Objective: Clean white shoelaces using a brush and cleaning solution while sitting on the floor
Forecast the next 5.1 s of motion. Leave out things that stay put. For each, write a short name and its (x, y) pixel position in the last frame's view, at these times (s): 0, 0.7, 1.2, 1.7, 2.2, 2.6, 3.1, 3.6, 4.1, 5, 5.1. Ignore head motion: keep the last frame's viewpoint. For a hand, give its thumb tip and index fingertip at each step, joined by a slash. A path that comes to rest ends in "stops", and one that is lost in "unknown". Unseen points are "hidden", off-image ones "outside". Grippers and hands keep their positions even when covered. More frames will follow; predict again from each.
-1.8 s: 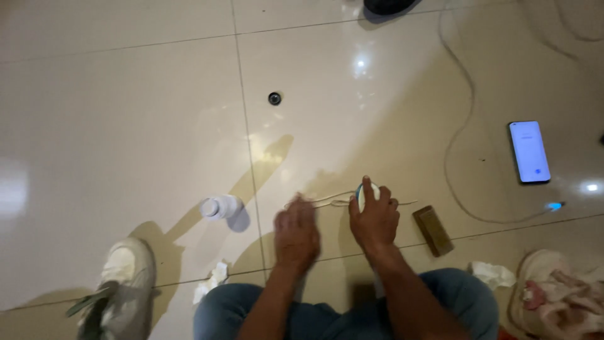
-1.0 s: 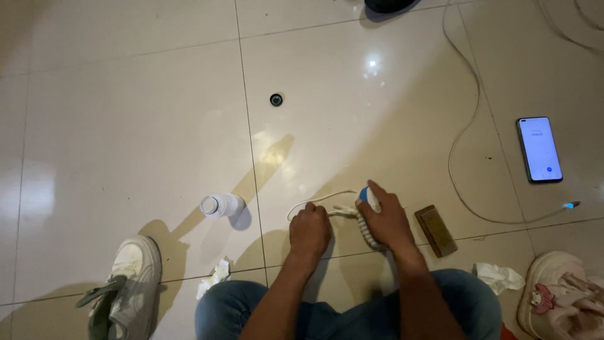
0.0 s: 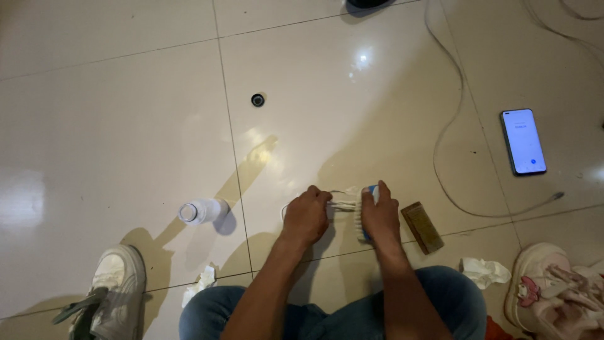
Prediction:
white shoelace: (340, 203) (339, 208) (339, 211) (342, 204) (351, 203) (341, 205) (338, 180) (360, 251) outside outside (377, 296)
blue and white scrub brush: (367, 212) (384, 209) (380, 216) (442, 212) (389, 239) (383, 235) stops
left hand: (320, 208)/(328, 201) (313, 235)/(315, 231) (313, 221)/(313, 219) (306, 217)/(303, 218) (317, 190)/(316, 188) (313, 169)/(306, 159) (287, 142)/(283, 131) (378, 204)/(384, 175) unknown
right hand: (366, 190)/(380, 183) (383, 185)/(394, 180) (379, 189)/(385, 186) (452, 183)/(449, 197) (372, 210)/(393, 228) (372, 195)/(369, 192) (371, 195)/(375, 192) (424, 221)/(415, 216) unknown

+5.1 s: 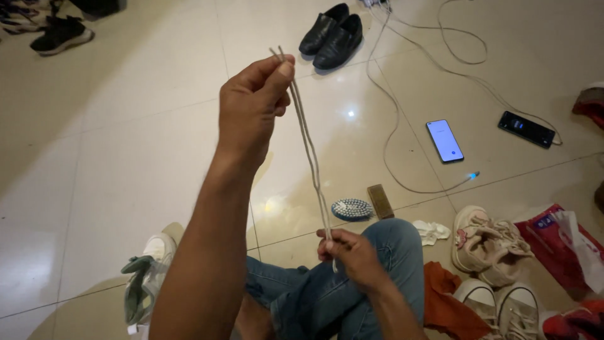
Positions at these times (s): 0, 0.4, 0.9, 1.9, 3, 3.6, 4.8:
white shoelace: (311, 156) (327, 210) (330, 236) (299, 253) (309, 193) (312, 189) (316, 182)
left hand: (289, 66)/(296, 60) (322, 149)/(327, 140) (330, 211)/(331, 204) (326, 227)/(325, 241) (286, 202)/(282, 203) (295, 193)/(295, 194) (308, 196)/(305, 181)
right hand: (326, 243)/(317, 235) (335, 238)/(330, 235) (330, 219)/(328, 216) (311, 253)/(322, 265) (339, 181)/(339, 173) (329, 179)/(328, 178) (330, 175)/(328, 174)

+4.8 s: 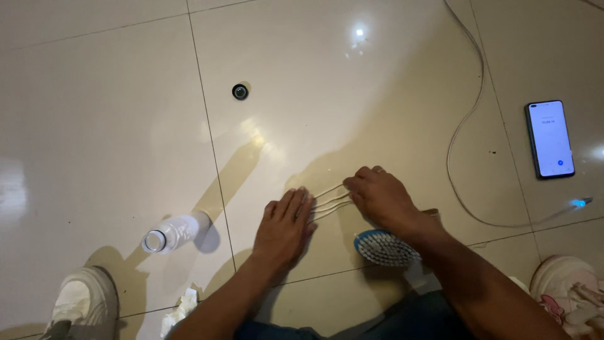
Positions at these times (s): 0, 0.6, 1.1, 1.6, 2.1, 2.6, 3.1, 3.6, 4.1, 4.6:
white shoelace: (329, 201) (323, 204) (311, 211) (313, 208) (306, 212) (326, 203) (304, 212) (315, 204) (305, 209) (310, 205)
blue and white scrub brush: (387, 248) (387, 248) (374, 248) (364, 236) (338, 214) (306, 222) (319, 216) (326, 226) (333, 225) (373, 199)
left hand: (315, 224)/(312, 199) (307, 249)/(301, 212) (269, 230)/(267, 211) (280, 235)/(277, 229) (289, 235)/(288, 221) (285, 238)/(289, 218) (295, 233)/(296, 215) (302, 211)/(304, 198) (291, 215)/(284, 202) (270, 207)/(270, 200)
right hand: (353, 193)/(347, 187) (349, 190)/(352, 191) (375, 265)/(357, 225) (359, 259)/(368, 211) (338, 238)/(352, 195) (296, 245)/(294, 213) (309, 221)/(326, 193) (320, 216)/(331, 190) (341, 202)/(337, 183) (392, 188)/(370, 177)

